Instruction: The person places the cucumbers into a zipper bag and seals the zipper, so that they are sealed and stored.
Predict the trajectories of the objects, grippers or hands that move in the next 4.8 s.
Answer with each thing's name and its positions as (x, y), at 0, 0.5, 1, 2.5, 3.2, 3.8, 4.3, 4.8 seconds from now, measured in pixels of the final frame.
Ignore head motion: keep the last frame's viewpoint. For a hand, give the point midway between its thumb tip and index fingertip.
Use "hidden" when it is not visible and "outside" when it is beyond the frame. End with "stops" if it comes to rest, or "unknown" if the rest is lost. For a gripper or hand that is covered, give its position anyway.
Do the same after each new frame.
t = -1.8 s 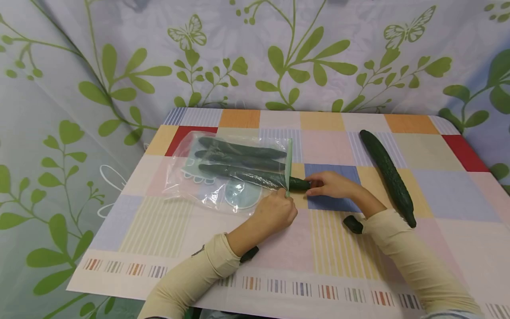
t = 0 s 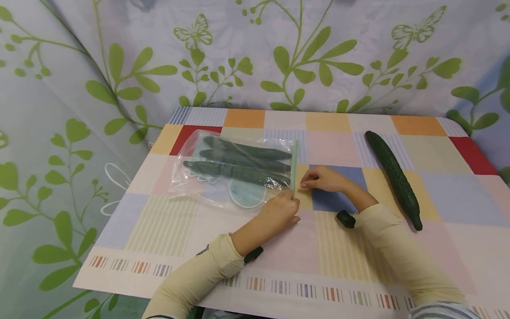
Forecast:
dark green cucumber: (396, 176) (396, 176) (402, 174) (379, 182) (342, 185) (313, 179) (286, 172) (252, 166)
right hand: (307, 186) (358, 182) (414, 192) (418, 201) (380, 197) (349, 188) (322, 180) (291, 176)

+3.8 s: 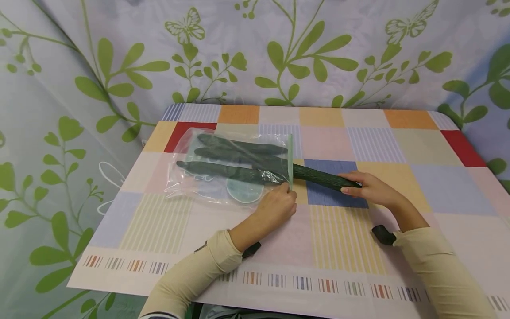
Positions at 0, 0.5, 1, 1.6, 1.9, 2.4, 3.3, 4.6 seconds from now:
dark green cucumber: (306, 173) (280, 167) (246, 161) (239, 163) (241, 164) (244, 164) (235, 162) (229, 162)
right hand: (343, 182) (316, 175) (285, 171) (275, 168) (291, 174) (304, 182) (292, 175) (301, 187)

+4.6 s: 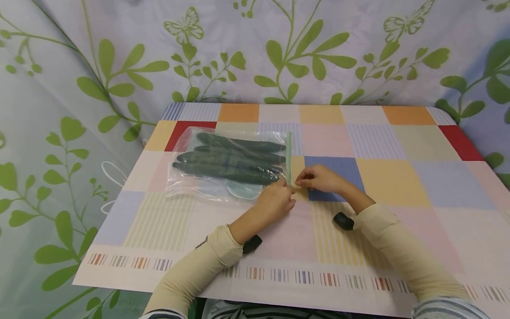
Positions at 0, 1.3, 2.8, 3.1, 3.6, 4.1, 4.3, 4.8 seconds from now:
left hand: (297, 198) (306, 212) (300, 211) stops
right hand: (301, 185) (297, 207) (295, 191) (295, 186) (294, 174) (295, 163) (295, 160) (295, 155)

